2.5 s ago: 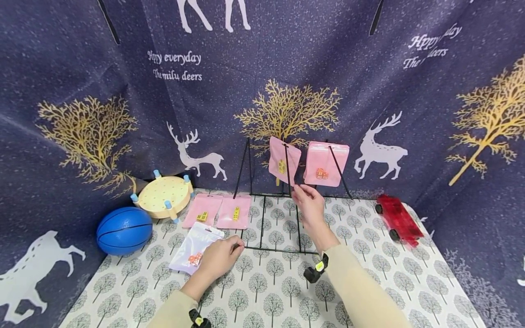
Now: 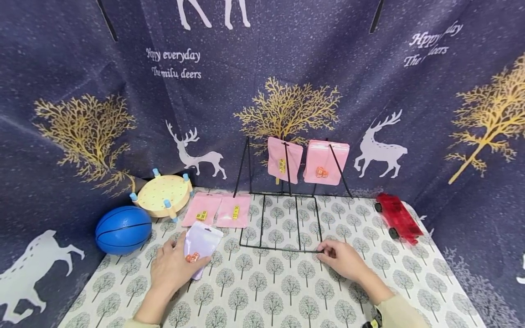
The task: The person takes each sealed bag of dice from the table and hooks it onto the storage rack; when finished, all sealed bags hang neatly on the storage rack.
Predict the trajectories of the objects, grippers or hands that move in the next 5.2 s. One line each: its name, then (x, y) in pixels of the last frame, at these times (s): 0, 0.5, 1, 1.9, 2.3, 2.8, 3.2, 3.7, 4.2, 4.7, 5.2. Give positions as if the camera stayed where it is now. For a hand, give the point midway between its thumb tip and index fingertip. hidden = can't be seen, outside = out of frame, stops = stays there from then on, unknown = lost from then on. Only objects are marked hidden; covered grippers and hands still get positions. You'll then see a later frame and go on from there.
purple bag of orange dice: (201, 250) (203, 248) (202, 248) (201, 250) (209, 246) (231, 245) (245, 243) (257, 233) (272, 224) (282, 216) (285, 213)
left hand: (194, 246) (191, 248) (190, 246) (193, 252) (205, 249) (227, 248) (241, 245) (253, 235) (269, 227) (280, 219) (282, 216)

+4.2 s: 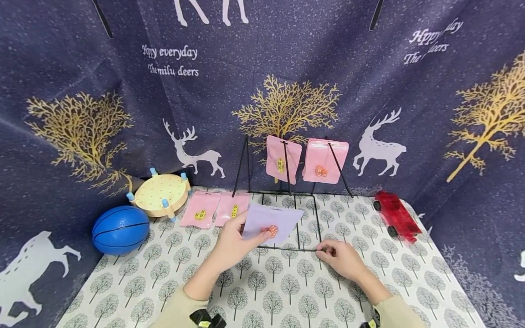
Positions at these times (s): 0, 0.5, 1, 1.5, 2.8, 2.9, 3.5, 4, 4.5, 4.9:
purple bag of orange dice: (272, 224) (281, 215) (284, 212) (286, 206) (285, 179) (285, 178) (282, 166) (282, 164) stops
left hand: (268, 227) (279, 218) (281, 216) (283, 211) (279, 187) (279, 186) (277, 174) (276, 172) (270, 180) (261, 187)

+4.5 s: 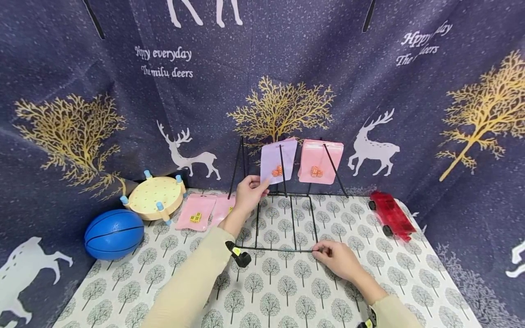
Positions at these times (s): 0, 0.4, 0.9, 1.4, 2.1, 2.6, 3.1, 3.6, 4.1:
left hand: (266, 181) (257, 188) (238, 194) (227, 205) (222, 211) stops

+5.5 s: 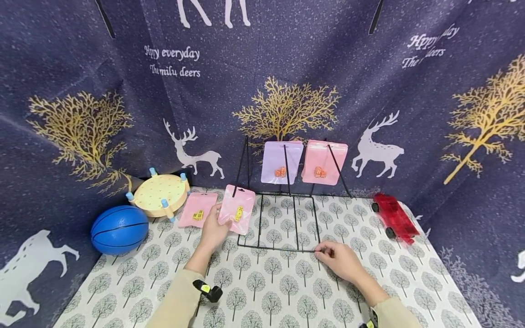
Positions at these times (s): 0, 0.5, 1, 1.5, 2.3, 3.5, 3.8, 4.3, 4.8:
pink bag of yellow dice: (236, 210) (238, 210) (239, 211) (237, 211) (237, 219) (234, 214) (234, 212) (236, 206) (238, 196)
left hand: (226, 213) (226, 215) (226, 216) (225, 219) (223, 228) (219, 225) (219, 223) (222, 216) (226, 207)

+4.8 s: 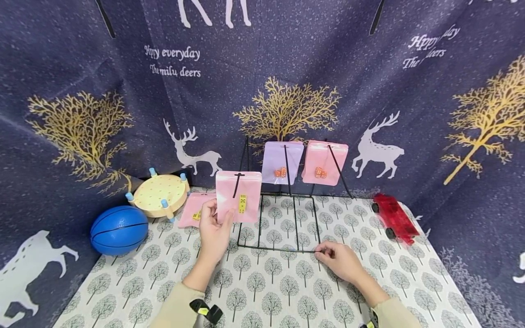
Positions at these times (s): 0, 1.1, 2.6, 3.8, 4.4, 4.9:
pink bag of yellow dice: (238, 197) (242, 171) (244, 160) stops
pink bag of yellow dice: (195, 210) (195, 210) (195, 210) (198, 207) (204, 211) (207, 212)
left hand: (226, 207) (231, 179) (228, 184) (208, 214) (209, 216) (203, 214)

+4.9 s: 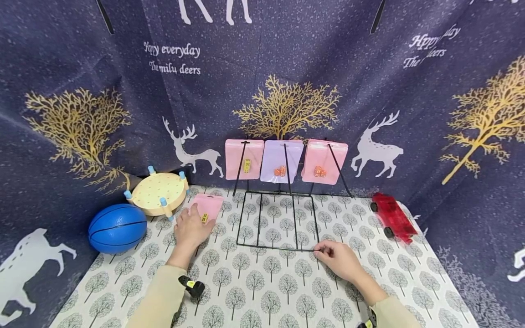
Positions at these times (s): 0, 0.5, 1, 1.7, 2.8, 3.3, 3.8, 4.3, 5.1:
pink bag of yellow dice: (206, 210) (207, 211) (207, 214) (212, 219) (214, 214) (221, 218) (227, 217) (230, 214) (233, 205)
left hand: (202, 212) (200, 213) (199, 213) (203, 220) (207, 217) (213, 220) (219, 220) (222, 217) (226, 209)

